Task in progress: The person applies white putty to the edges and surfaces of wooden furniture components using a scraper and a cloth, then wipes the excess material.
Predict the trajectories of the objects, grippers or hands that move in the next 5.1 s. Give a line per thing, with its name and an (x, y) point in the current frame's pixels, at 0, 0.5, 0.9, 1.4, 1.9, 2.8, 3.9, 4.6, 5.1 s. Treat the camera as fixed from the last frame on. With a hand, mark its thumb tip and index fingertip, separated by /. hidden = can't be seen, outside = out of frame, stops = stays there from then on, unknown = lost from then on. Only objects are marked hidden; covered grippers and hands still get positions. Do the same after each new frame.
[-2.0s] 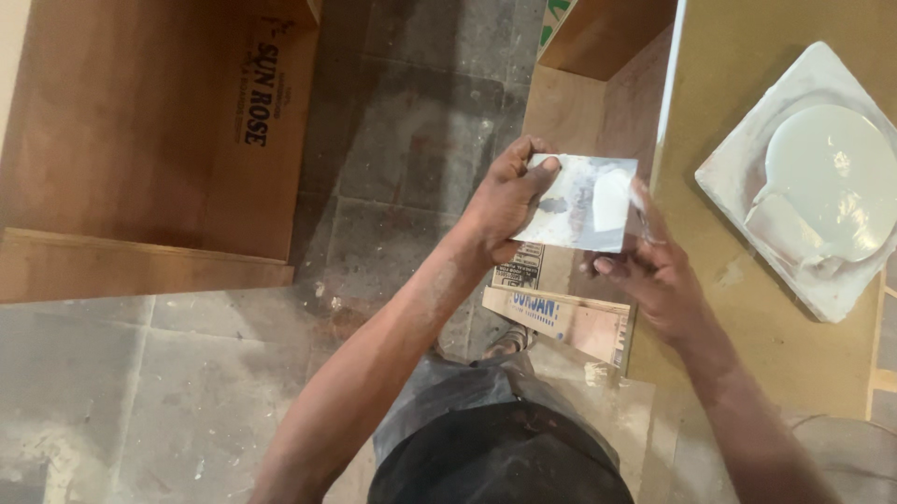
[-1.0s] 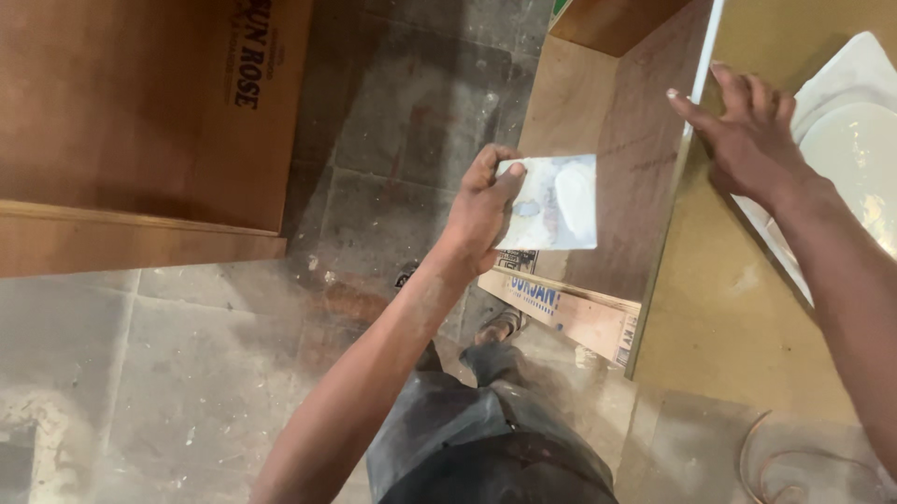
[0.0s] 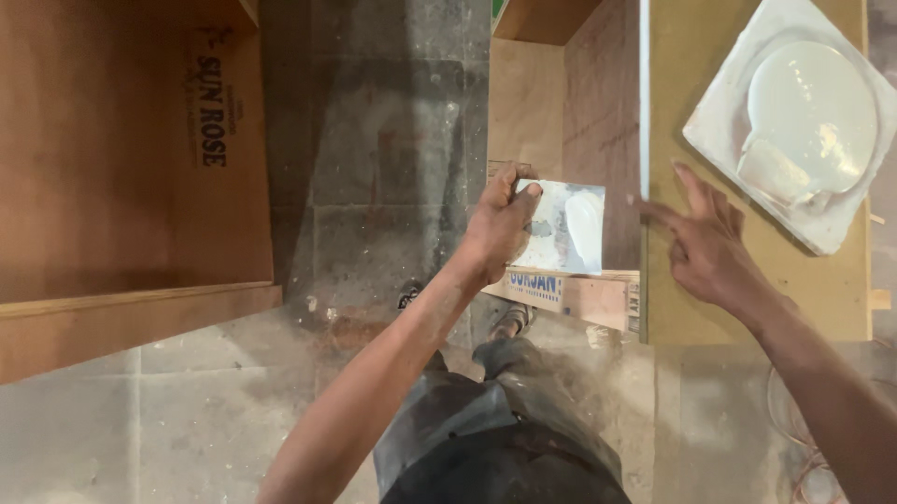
flat metal putty scraper: (559, 227) (540, 189) (504, 191) (500, 208) (538, 231) (562, 255) (615, 301) (629, 407) (741, 494)
left hand: (539, 189)/(543, 183) (509, 167)/(513, 160) (470, 171)/(471, 169) (469, 184)/(469, 180) (517, 199)/(520, 194) (544, 221)/(547, 218) (600, 257)/(602, 252) (586, 418)/(583, 410) outside
right hand: (685, 248)/(635, 207) (629, 261)/(590, 245) (688, 150)/(627, 117) (672, 140)/(626, 117) (684, 343)/(630, 314) (682, 284)/(637, 246) (647, 329)/(649, 272) (699, 402)/(650, 385) (762, 460)/(725, 458)

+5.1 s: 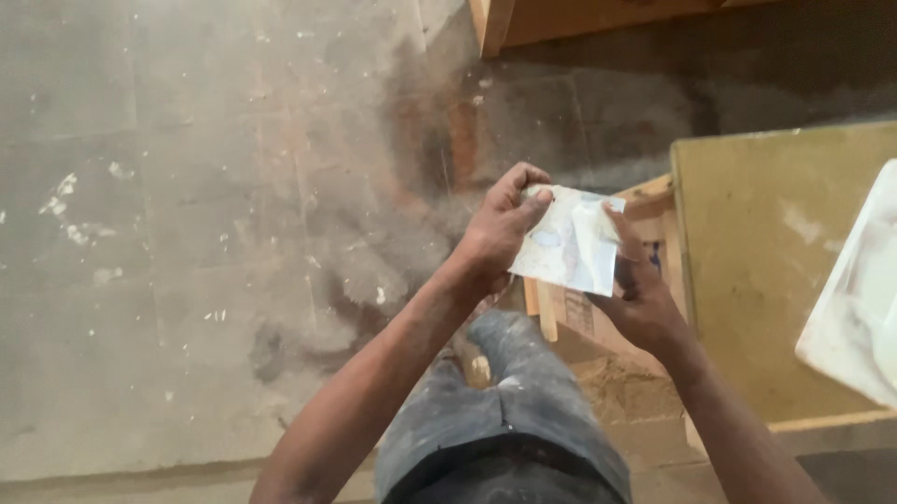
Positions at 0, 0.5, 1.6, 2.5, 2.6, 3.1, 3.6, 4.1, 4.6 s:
flat metal putty scraper: (570, 238) (566, 288) (552, 293) (529, 304) (530, 302) (533, 301) (553, 300) (587, 317) (595, 333)
left hand: (547, 195)/(550, 192) (542, 243)/(544, 239) (518, 271)/(518, 268) (501, 277)/(501, 274) (503, 275)/(502, 272) (508, 269)/(509, 266) (526, 268)/(529, 264) (562, 279)/(563, 271) (579, 298)/(581, 295)
right hand: (588, 286)/(608, 212) (600, 323)/(593, 270) (718, 208)/(694, 196) (722, 132)/(690, 125) (720, 136)/(681, 138) (718, 211)/(683, 201) (757, 224)/(687, 215) (702, 229)/(686, 213) (752, 427)/(692, 402)

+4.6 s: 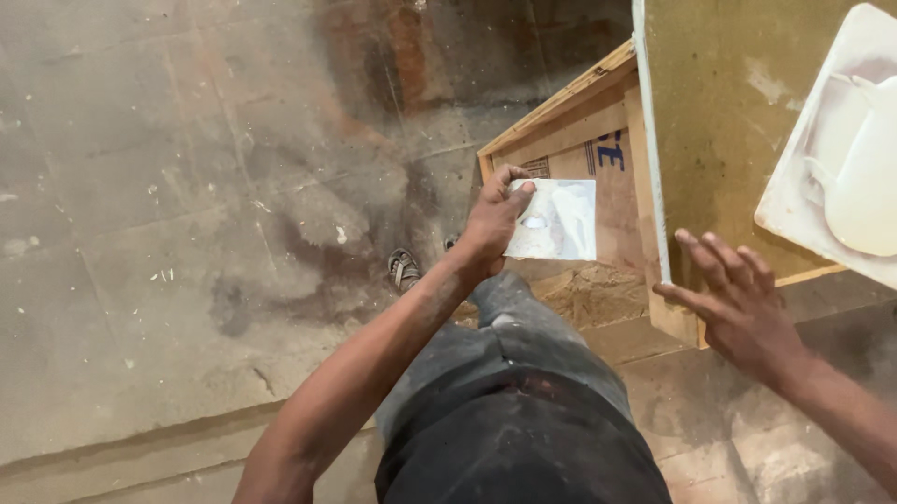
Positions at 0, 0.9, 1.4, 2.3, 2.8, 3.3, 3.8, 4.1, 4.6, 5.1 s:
flat metal putty scraper: (552, 218) (543, 208) (557, 230) (555, 220) (547, 237) (531, 239) (520, 238) (529, 242) (591, 207) (659, 184)
left hand: (534, 183)/(536, 180) (519, 167)/(520, 163) (544, 189)/(546, 187) (535, 179)/(536, 179) (529, 200)/(532, 196) (514, 203)/(516, 201) (502, 202)/(505, 199) (517, 203)/(521, 200) (577, 157)/(583, 158) (680, 127)/(680, 131)
right hand: (705, 287)/(649, 272) (673, 154)/(642, 137) (711, 351)/(667, 320) (664, 239)/(643, 222) (730, 336)/(672, 312) (729, 302)/(685, 273) (710, 316)/(668, 294) (714, 351)/(688, 311) (590, 307)/(597, 257) (636, 211)/(726, 183)

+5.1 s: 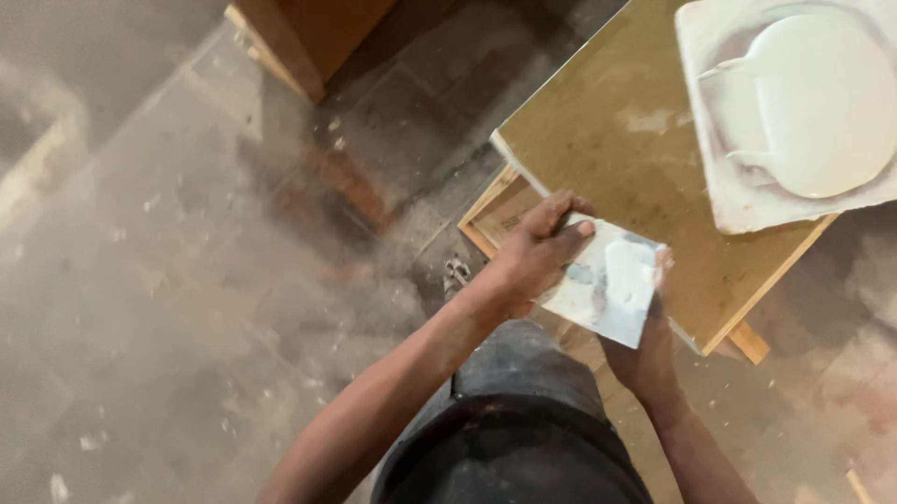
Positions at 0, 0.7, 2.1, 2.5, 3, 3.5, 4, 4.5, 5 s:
flat metal putty scraper: (604, 279) (775, 121) (627, 342) (653, 365) (523, 240) (455, 174) (449, 162) (456, 113) (492, 105)
left hand: (590, 226)/(593, 225) (650, 177)/(654, 163) (614, 188)/(646, 176) (617, 192)/(643, 179) (629, 165)/(654, 153) (591, 139)/(615, 137) (570, 80)/(592, 86) (586, 87)/(600, 99) (615, 16)/(617, 33)
right hand: (603, 301)/(660, 256) (748, 151)/(750, 144) (618, 348)/(630, 344) (641, 359)/(659, 359) (515, 241)/(537, 242) (447, 172)/(470, 180) (436, 156)/(448, 165) (452, 102)/(454, 111) (488, 93)/(482, 121)

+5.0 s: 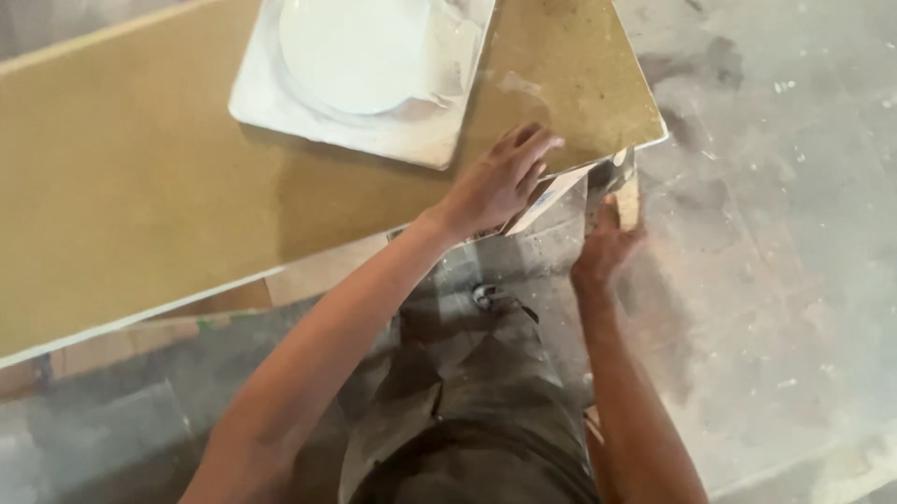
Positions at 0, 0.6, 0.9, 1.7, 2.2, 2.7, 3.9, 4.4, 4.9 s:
flat metal putty scraper: (612, 190) (581, 158) (565, 161) (638, 168) (674, 164) (504, 202) (595, 196) (447, 250) (299, 298)
left hand: (540, 162)/(555, 139) (417, 216)/(432, 200) (425, 221)/(439, 202) (451, 202)/(468, 181) (434, 201)/(450, 179) (419, 207)/(429, 182) (421, 212)/(443, 194) (250, 259)/(251, 240) (79, 308)/(75, 299)
right hand: (616, 199)/(630, 179) (576, 180)/(587, 138) (543, 184)/(555, 139) (635, 182)/(633, 170) (674, 187)/(678, 185) (525, 208)/(515, 198) (589, 205)/(607, 202) (441, 259)/(457, 237) (294, 307)/(310, 289)

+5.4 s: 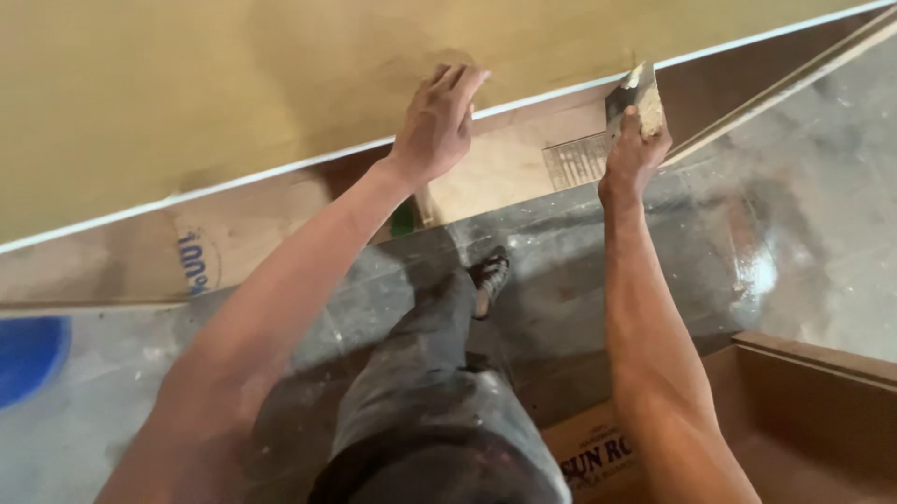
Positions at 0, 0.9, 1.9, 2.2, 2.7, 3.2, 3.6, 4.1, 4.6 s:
flat metal putty scraper: (635, 104) (351, 194) outside outside outside outside outside outside outside
left hand: (464, 105)/(485, 75) (141, 149)/(154, 132) outside outside outside outside outside outside outside
right hand: (633, 110)/(651, 110) (345, 202)/(359, 200) outside outside outside outside outside outside outside

